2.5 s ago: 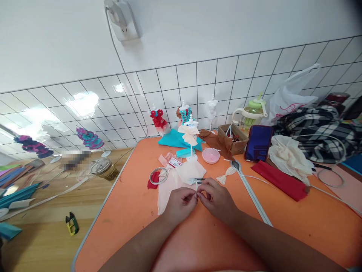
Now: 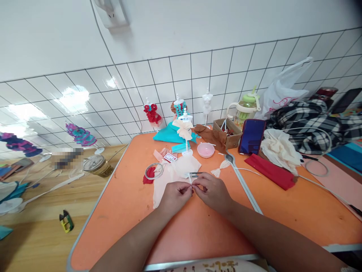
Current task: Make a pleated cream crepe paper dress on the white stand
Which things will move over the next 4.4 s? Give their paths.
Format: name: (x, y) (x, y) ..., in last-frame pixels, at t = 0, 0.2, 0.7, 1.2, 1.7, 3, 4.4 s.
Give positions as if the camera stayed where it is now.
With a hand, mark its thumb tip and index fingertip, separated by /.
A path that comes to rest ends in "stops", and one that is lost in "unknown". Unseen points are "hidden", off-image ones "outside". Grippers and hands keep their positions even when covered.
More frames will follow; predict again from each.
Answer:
thin white tape backing strip: (191, 180) (193, 181) (197, 174) (198, 173) (204, 165) hidden hidden
left hand: (190, 190)/(194, 195) (190, 191)/(196, 193) (183, 182)/(184, 186) (180, 178)/(179, 182) (172, 176)/(171, 179) (170, 173)/(170, 183) (175, 183)/(177, 176)
right hand: (197, 186)/(194, 187) (196, 185)/(196, 187) (205, 172)/(206, 174) (206, 172)/(206, 173) (212, 165)/(212, 165) (233, 135)/(227, 129) (195, 180)/(190, 180)

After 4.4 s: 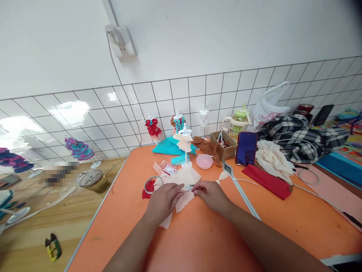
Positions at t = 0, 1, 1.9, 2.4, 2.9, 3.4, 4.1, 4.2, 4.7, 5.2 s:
left hand: (177, 196)/(180, 188) (185, 191)/(185, 207) (185, 190)/(185, 204) (185, 190)/(184, 205) (188, 192)/(189, 206) (188, 195)/(188, 182) (189, 198)/(192, 188) (187, 196)/(191, 190) (186, 196)/(190, 194) (187, 197)/(191, 197)
right hand: (196, 192)/(192, 192) (202, 190)/(199, 193) (196, 195)/(192, 194) (195, 195)/(195, 196) (191, 197)/(186, 197) (234, 180)/(231, 179) (244, 186)/(237, 185) (245, 185)/(238, 182) (239, 175)/(236, 178) (241, 183)/(236, 184)

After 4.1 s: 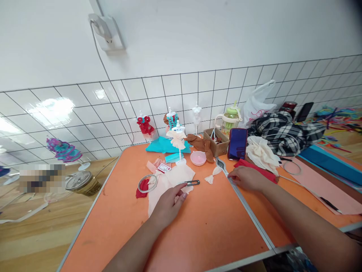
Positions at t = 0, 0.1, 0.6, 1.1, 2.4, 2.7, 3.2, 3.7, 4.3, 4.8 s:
black thread snips: (192, 183) (192, 183) (192, 183) (192, 183) (192, 183) (192, 183) (192, 183) (192, 183) (196, 176) hidden
left hand: (184, 194)/(187, 185) (182, 193)/(185, 187) (181, 192)/(185, 191) (181, 194)/(185, 193) (182, 196)/(187, 195) (182, 195)/(186, 194) (182, 196)/(186, 195) (175, 195)/(178, 194) (169, 192)/(173, 189) (183, 201)/(187, 196)
right hand: (235, 180)/(230, 179) (236, 179)/(230, 176) (231, 170)/(229, 173) (233, 178)/(229, 179) (234, 178)/(229, 180) (233, 175)/(224, 170) (234, 179)/(226, 173) (204, 184)/(198, 181) (201, 175)/(196, 173) (189, 185)/(188, 183)

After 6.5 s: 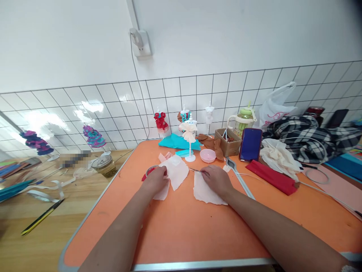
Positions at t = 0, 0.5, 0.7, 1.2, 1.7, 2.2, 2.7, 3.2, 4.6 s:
black thread snips: (196, 171) (185, 180) (177, 171) (178, 173) (180, 175) stops
small cream crepe paper piece: (206, 190) (193, 202) (196, 193) (196, 186) (197, 185) (195, 179) (196, 180) (198, 183) (199, 188)
left hand: (164, 180)/(165, 178) (185, 186)/(188, 188) (176, 180)/(181, 178) (189, 183)/(194, 178) (192, 190)/(194, 180) (194, 194)/(197, 196) (193, 193)/(195, 198) stops
right hand: (203, 172)/(201, 173) (198, 201)/(200, 194) (203, 201)/(195, 189) (206, 199)/(196, 188) (206, 187)/(205, 188) (207, 192)/(205, 195) (208, 192)/(205, 194) stops

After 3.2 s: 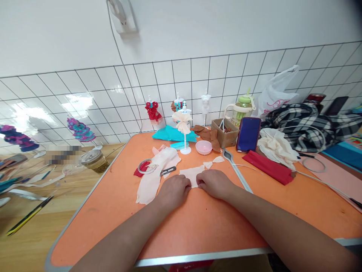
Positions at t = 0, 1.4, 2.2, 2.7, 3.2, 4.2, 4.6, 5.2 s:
small cream crepe paper piece: (192, 176) (193, 181) (193, 186) (197, 179) (190, 168) (191, 166) (194, 167) (197, 168)
left hand: (187, 186)/(189, 191) (188, 185)/(189, 189) (193, 190)/(196, 180) (188, 181)/(190, 184) (184, 174)/(185, 178) (188, 173)/(189, 178) (189, 174)/(192, 182) (188, 176)/(193, 181)
right hand: (202, 185)/(201, 186) (202, 184)/(201, 185) (201, 183)/(200, 186) (203, 173)/(199, 169) (244, 162)/(244, 163) (189, 181)/(190, 183) (191, 175)/(191, 176) (192, 176)/(191, 179)

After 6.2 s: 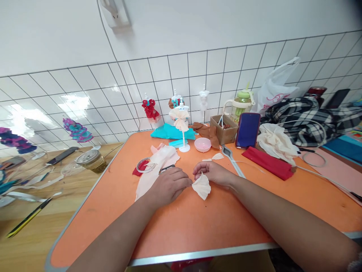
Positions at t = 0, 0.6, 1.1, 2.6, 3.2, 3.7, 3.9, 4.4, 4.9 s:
small cream crepe paper piece: (201, 186) (187, 162) (192, 170) (196, 177) (192, 175) (193, 177) (192, 178) (193, 181) (190, 182)
left hand: (186, 184)/(192, 186) (178, 168)/(180, 169) (185, 174)/(186, 176) (188, 180)/(189, 180) (188, 184)/(191, 184) (187, 183)/(189, 185) (188, 183)/(190, 187) (188, 182)/(191, 185) (192, 185)/(194, 180)
right hand: (197, 180)/(195, 176) (231, 166)/(228, 166) unknown

